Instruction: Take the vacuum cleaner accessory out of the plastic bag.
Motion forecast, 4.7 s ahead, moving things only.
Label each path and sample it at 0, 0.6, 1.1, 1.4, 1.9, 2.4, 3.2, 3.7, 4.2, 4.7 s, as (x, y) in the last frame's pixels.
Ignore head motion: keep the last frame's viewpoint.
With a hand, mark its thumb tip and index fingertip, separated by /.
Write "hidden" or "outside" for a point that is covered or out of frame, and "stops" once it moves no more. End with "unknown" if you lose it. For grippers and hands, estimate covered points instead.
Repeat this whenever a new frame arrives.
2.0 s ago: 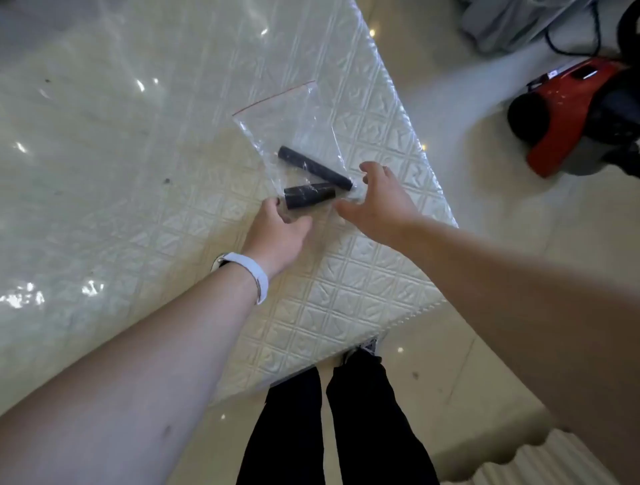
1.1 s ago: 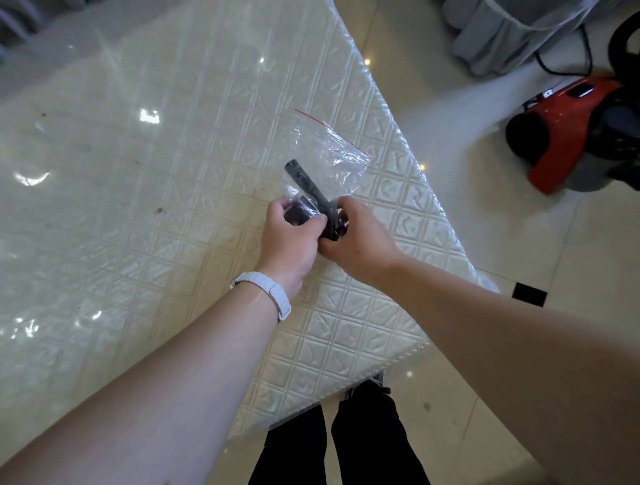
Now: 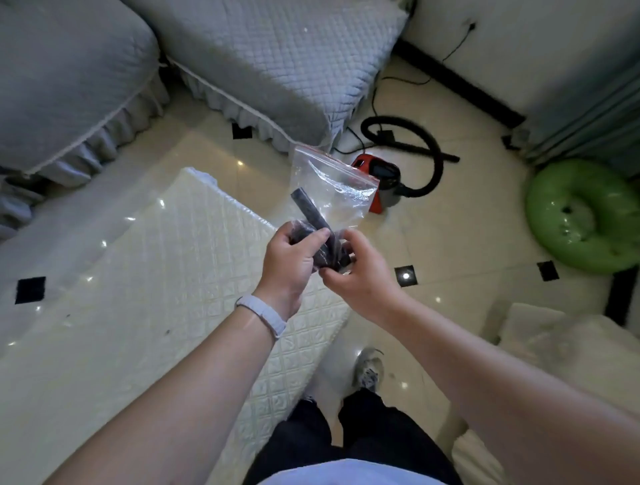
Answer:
clear plastic zip bag: (331, 202) (526, 192) outside outside outside outside outside (551, 70) (490, 125) (487, 121)
long narrow black nozzle: (314, 218) (502, 209) outside outside outside outside outside (549, 74) (490, 129) (483, 125)
short black tapered adapter: (312, 243) (476, 238) outside outside outside outside outside (544, 94) (488, 142) (476, 137)
left hand: (326, 233)/(322, 233) (491, 229)/(485, 229) outside outside outside outside outside (547, 83)/(543, 83) (488, 135)/(486, 135) (482, 130)/(480, 130)
right hand: (321, 270)/(328, 247) (484, 270)/(505, 252) outside outside outside outside outside (549, 93)/(549, 90) (492, 140)/(495, 137) (501, 118)/(499, 120)

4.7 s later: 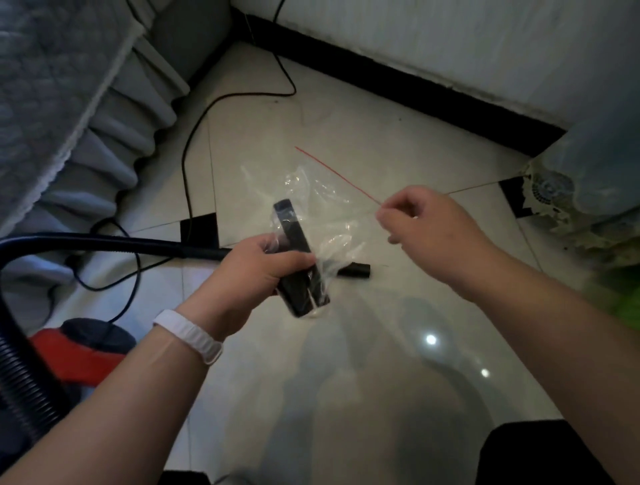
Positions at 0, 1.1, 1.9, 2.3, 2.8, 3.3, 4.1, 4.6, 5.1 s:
clear plastic zip bag: (320, 228) (357, 265) (352, 254) (331, 282) (338, 314) (342, 298) (336, 275) (339, 276) (339, 284)
long narrow black nozzle: (299, 250) (323, 270) (379, 229) (413, 269) (383, 348) (338, 371) stops
short black tapered adapter: (292, 290) (292, 303) (312, 294) (288, 309) (311, 347) (320, 337) (323, 304) (319, 294) (319, 296)
left hand: (309, 261)/(312, 257) (322, 285)/(332, 269) (343, 266)/(341, 256) (313, 294)/(308, 293) (323, 327)/(322, 326) (325, 318)/(323, 313) (318, 295)/(323, 292) (323, 272)/(325, 274) (327, 275)/(327, 278)
right hand: (376, 207)/(379, 213) (395, 223)/(376, 229) (395, 194)/(398, 192) (414, 237)/(422, 241) (369, 329)/(379, 323) (381, 308)/(383, 306) (370, 264)/(354, 266) (352, 273)/(344, 276) (335, 302)/(334, 293)

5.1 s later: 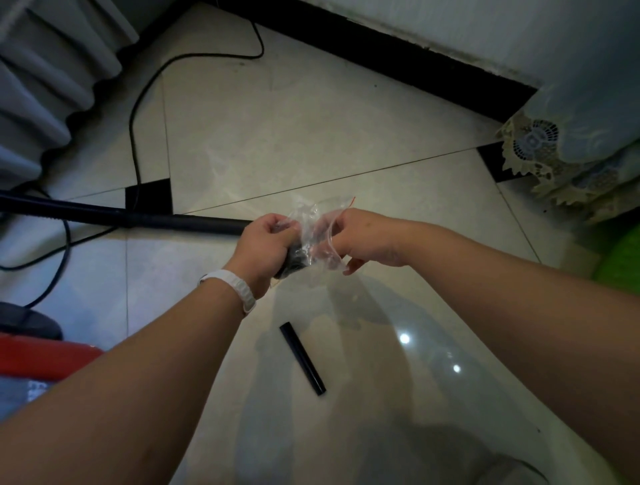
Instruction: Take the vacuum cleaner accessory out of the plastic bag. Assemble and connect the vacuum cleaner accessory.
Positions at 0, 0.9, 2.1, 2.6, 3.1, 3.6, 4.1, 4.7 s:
clear plastic zip bag: (315, 236) (355, 216) (300, 237) (387, 202) (509, 246) (519, 257) (491, 259) (491, 259)
long narrow black nozzle: (303, 359) (303, 359) (303, 359) (303, 359) (303, 359) (303, 359) (303, 359) (322, 347)
short black tapered adapter: (292, 256) (352, 221) (343, 317) (343, 318) (343, 318) (343, 318) (343, 318) (337, 316)
left hand: (300, 229)/(300, 231) (303, 212)/(306, 211) (269, 234)/(270, 235) (341, 227)/(338, 223) (425, 268)/(423, 271) (393, 261)/(393, 263) (332, 286)/(327, 266) (318, 327)/(296, 334)
right hand: (311, 255)/(310, 246) (354, 237)/(358, 224) (324, 316)/(339, 303) (364, 235)/(370, 243) (491, 285)/(488, 280) (529, 247)/(528, 248) (357, 284)/(360, 267) (333, 327)/(342, 309)

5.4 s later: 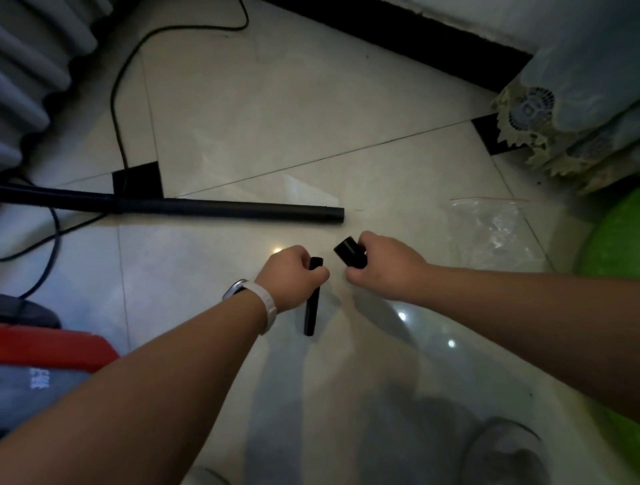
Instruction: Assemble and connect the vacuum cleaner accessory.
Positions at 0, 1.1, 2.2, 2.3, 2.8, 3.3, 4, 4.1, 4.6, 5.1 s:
long narrow black nozzle: (313, 296) (277, 201) (286, 217) (281, 206) (290, 196) (299, 197) (308, 228) (308, 229) (312, 232) (305, 233)
short black tapered adapter: (355, 255) (367, 205) (366, 215) (365, 211) (372, 212) (399, 202) (387, 222) (386, 225) (387, 229) (373, 226)
left hand: (324, 268)/(310, 274) (315, 201)/(305, 209) (316, 221)/(311, 220) (315, 209)/(310, 212) (293, 176)/(282, 174) (264, 188)/(289, 193) (312, 235)/(300, 237) (310, 231)/(297, 238) (327, 229)/(300, 241) (318, 230)/(298, 243)
right hand: (347, 269)/(360, 254) (370, 200)/(382, 187) (350, 229)/(347, 214) (351, 224)/(349, 210) (357, 227)/(357, 212) (384, 214)/(386, 202) (374, 239)/(372, 221) (371, 242)/(370, 223) (366, 247)/(368, 232) (354, 239)/(358, 227)

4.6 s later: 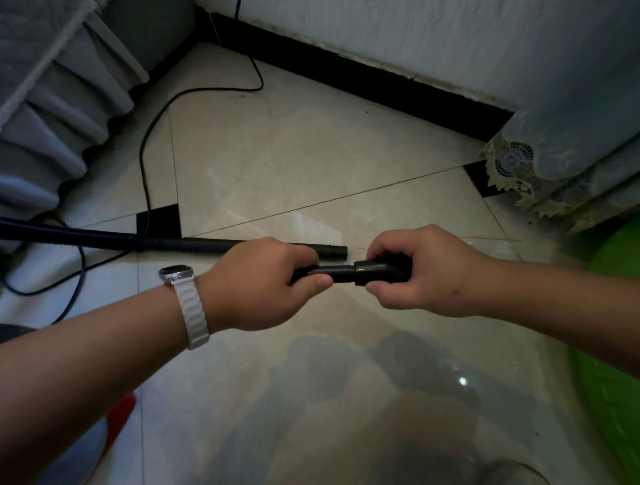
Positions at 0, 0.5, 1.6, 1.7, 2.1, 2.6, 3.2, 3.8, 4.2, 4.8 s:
long narrow black nozzle: (318, 274) (311, 273) (441, 276) (454, 276) (468, 291) hidden hidden hidden (510, 224) (506, 224)
short black tapered adapter: (384, 272) (373, 268) (397, 223) (401, 231) (406, 252) (390, 259) (385, 239) (387, 252) (390, 245) (390, 263)
black vacuum wand with hose: (220, 247) (220, 247) (220, 247) (220, 247) (233, 250) (209, 251) (159, 265) (163, 267) (153, 277) (166, 276)
left hand: (331, 273)/(307, 282) (323, 272)/(305, 283) (354, 255)/(350, 254) (343, 255)/(338, 241) (322, 262)/(315, 248) (322, 261)/(300, 249) (322, 254)/(292, 246) (335, 265)/(304, 258) (349, 264)/(307, 256) (352, 283)/(310, 260)
right hand: (365, 288)/(367, 275) (355, 280)/(359, 269) (384, 228)/(390, 228) (390, 238)/(398, 237) (396, 260)/(400, 256) (381, 270)/(385, 263) (373, 254)/(376, 240) (376, 267)/(373, 248) (379, 262)/(376, 237) (373, 282)/(370, 260)

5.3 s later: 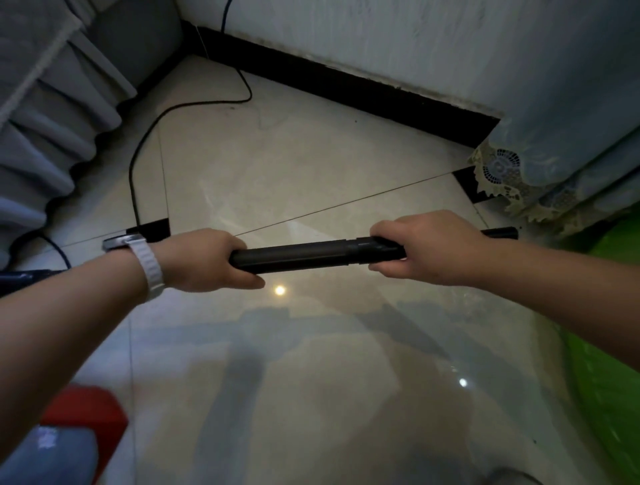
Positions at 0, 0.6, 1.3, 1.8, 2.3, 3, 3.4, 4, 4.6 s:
long narrow black nozzle: (490, 235) (384, 131) hidden hidden hidden outside outside outside hidden
short black tapered adapter: (383, 249) (432, 203) hidden hidden hidden outside outside outside hidden
black vacuum wand with hose: (240, 260) outside hidden hidden hidden hidden outside hidden hidden
left hand: (265, 282)/(246, 276) (221, 179)/(183, 165) unknown
right hand: (371, 264)/(374, 244) (407, 241)/(413, 230) unknown

